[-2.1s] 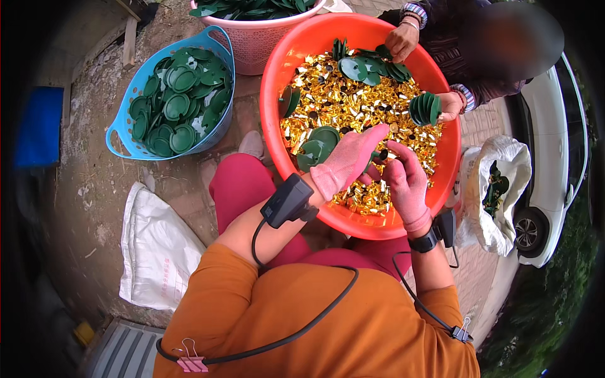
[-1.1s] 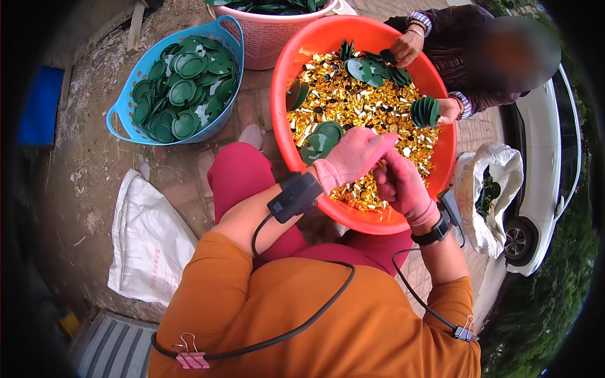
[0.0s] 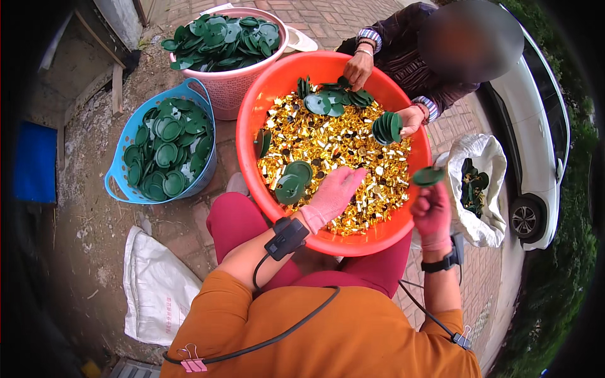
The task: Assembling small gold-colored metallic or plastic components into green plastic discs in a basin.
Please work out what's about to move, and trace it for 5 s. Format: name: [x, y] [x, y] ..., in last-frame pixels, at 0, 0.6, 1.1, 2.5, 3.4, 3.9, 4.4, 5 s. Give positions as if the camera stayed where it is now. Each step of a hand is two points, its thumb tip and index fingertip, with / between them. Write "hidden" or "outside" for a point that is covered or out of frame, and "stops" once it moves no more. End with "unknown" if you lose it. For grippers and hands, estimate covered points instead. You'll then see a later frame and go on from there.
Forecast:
stack of green plastic discs: [388, 128] [379, 129] [389, 148] [345, 169] [299, 127] [302, 132] [255, 124] [261, 124]
single green plastic disc: hidden hidden hidden hidden [348, 167] [325, 169] [325, 169] [329, 161]
left hand: [361, 173]/[358, 178] [366, 116]/[379, 124] [378, 136]/[395, 136] [341, 167]/[356, 155] [289, 117]/[297, 100] [303, 123]/[302, 105] [243, 112]/[260, 99] [250, 113]/[261, 99]
right hand: [446, 185]/[429, 184] [376, 140]/[394, 114] [381, 153]/[400, 131] [335, 187]/[358, 145] [337, 172]/[352, 158] [310, 212]/[315, 204] [301, 211]/[304, 202] [297, 195]/[298, 159]

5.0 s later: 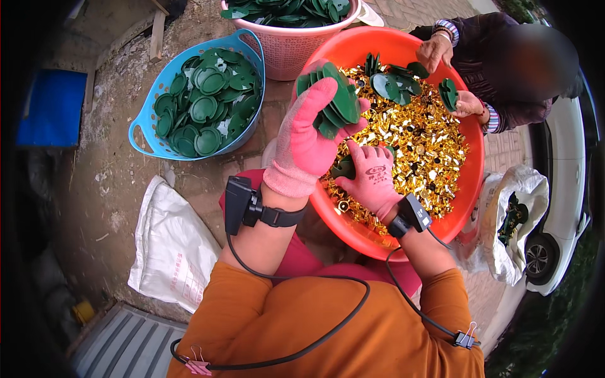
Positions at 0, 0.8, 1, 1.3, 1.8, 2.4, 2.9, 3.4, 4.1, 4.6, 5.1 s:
stack of green plastic discs: [331, 98] [348, 109] [352, 111] [358, 115] [392, 160] [412, 185] [419, 182] [413, 184] [407, 166] [398, 159] [398, 148]
green disc with gold fitting: hidden hidden hidden hidden hidden [422, 187] [427, 184] [423, 188] [417, 168] [518, 199] hidden
single green plastic disc: [389, 154] [390, 120] stops
small pile of green discs: [344, 167] hidden hidden hidden [350, 84] stops
small gold fitting: hidden hidden hidden hidden [419, 181] [436, 184] [435, 184] [435, 184] [488, 200] [516, 209] hidden
left hand: [319, 82]/[333, 68] [341, 92]/[356, 80] [347, 94]/[362, 87] [362, 103]/[359, 86] [401, 143]/[406, 134] [420, 162]/[429, 168] [435, 179]/[431, 162] [427, 172]/[430, 166] [424, 163]/[418, 149] [418, 155]/[413, 137] [415, 144]/[406, 126]
right hand: [343, 180]/[353, 141] [393, 174]/[393, 165] [403, 143]/[412, 129] [348, 211]/[343, 205] [421, 191]/[428, 169] [431, 193]/[436, 174] [434, 194]/[438, 180] [439, 193]/[441, 181] [424, 171]/[421, 174] [517, 215]/[505, 199] [377, 221]/[382, 209]

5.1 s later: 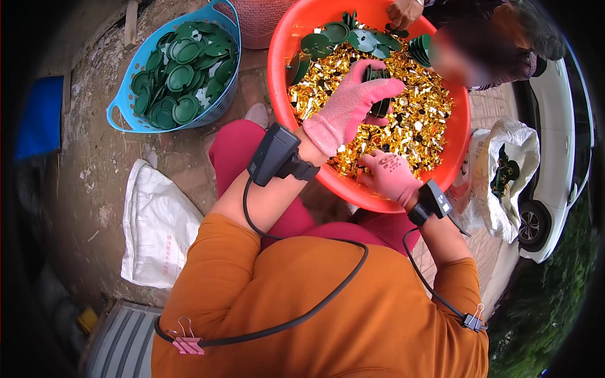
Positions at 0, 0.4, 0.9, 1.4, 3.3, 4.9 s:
stack of green plastic discs: [377, 92] [377, 106] [379, 153] [391, 132] [366, 108] [387, 144]
left hand: [394, 85]/[384, 71] [394, 103]/[383, 85] [399, 140]/[397, 131] [403, 117]/[407, 113] [382, 108]/[376, 98] [400, 114]/[404, 122]
right hand: [363, 175]/[367, 163] [356, 172]/[363, 165] [395, 157]/[405, 140] [427, 141]/[434, 127] [380, 119]/[379, 124] [423, 151]/[422, 127]

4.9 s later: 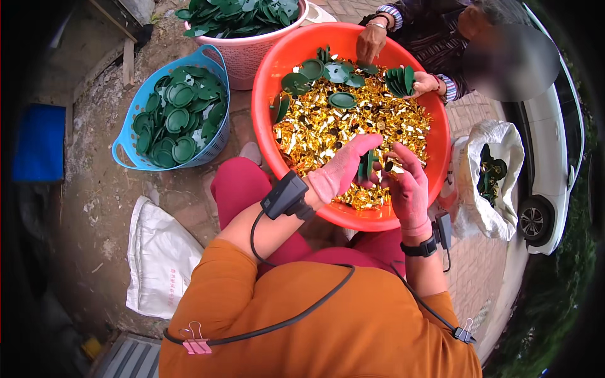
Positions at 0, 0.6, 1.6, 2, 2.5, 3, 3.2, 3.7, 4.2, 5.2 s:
stack of green plastic discs: [366, 165] [357, 164] [358, 167] [357, 164] [349, 159] [358, 147] [373, 150] [355, 148] stops
green disc with gold fitting: hidden [363, 160] [363, 160] [363, 160] [355, 155] [470, 157] hidden hidden hidden hidden
small gold fitting: [392, 167] [376, 159] [373, 166] [371, 158] [426, 161] [467, 164] hidden hidden hidden hidden
left hand: [374, 136]/[380, 143] [364, 132]/[376, 149] [375, 150]/[378, 150] [370, 134]/[375, 148] [362, 131]/[373, 148] [355, 121]/[377, 138] [360, 125]/[386, 126] [351, 130]/[366, 129] [347, 130]/[361, 132] [348, 131]/[362, 134]
right hand: [400, 166]/[397, 145] [375, 165]/[378, 146] [376, 170]/[370, 152] [378, 160]/[377, 151] [362, 164]/[368, 151] [473, 170]/[459, 163] [490, 182]/[477, 159] [525, 184]/[506, 187] [510, 166]/[486, 160] [522, 182]/[496, 186]

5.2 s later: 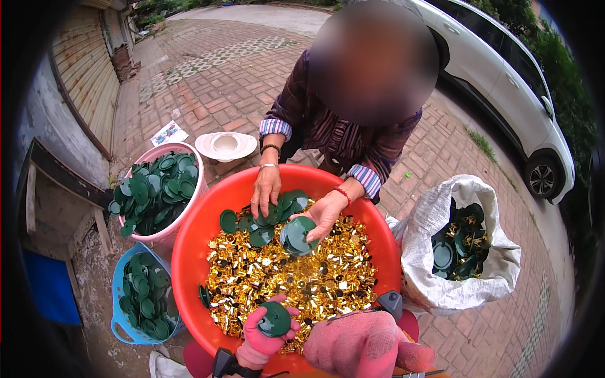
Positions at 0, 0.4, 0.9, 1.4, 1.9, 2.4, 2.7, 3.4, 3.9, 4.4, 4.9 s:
stack of green plastic discs: [273, 319] [273, 319] [273, 320] [271, 310] [273, 323] [266, 312] [248, 321] [281, 340] [266, 341] [272, 340] [276, 339]
left hand: [259, 307]/[281, 297] [258, 307]/[280, 296] [258, 308]/[280, 298] [263, 307]/[283, 298] [275, 324]/[288, 304] [237, 299]/[273, 286] [230, 305]/[253, 292] [271, 324]/[296, 314] [251, 322]/[278, 320] [271, 332]/[284, 320] [276, 322]/[284, 311]
right hand: [438, 347]/[381, 374] [435, 344]/outside [416, 334]/outside [341, 337]/outside [414, 355]/outside [372, 269]/[355, 261] [338, 282]/[339, 272] [315, 319]/[311, 303] [300, 328]/[307, 306] [283, 342]/[280, 325] [281, 328]/[284, 333]

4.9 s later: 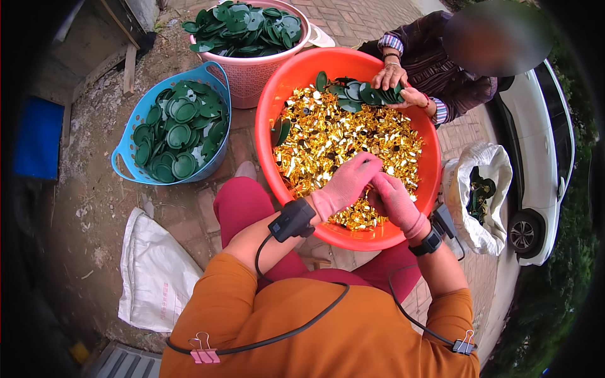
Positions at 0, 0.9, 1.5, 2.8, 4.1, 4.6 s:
stack of green plastic discs: [360, 187] [357, 192] [344, 166] hidden [358, 181] [353, 187]
small gold fitting: hidden hidden hidden [373, 170] [369, 183] hidden
left hand: [376, 165]/[378, 161] [369, 160]/[371, 172] [347, 136]/[356, 149] [371, 159]/[364, 170] [366, 151]/[375, 171] [358, 160]/[363, 177]
right hand: [380, 172]/[372, 181] [370, 185]/[367, 183] [392, 172]/[398, 160] [369, 180]/[368, 163] [372, 195]/[374, 170] [357, 188]/[361, 182]

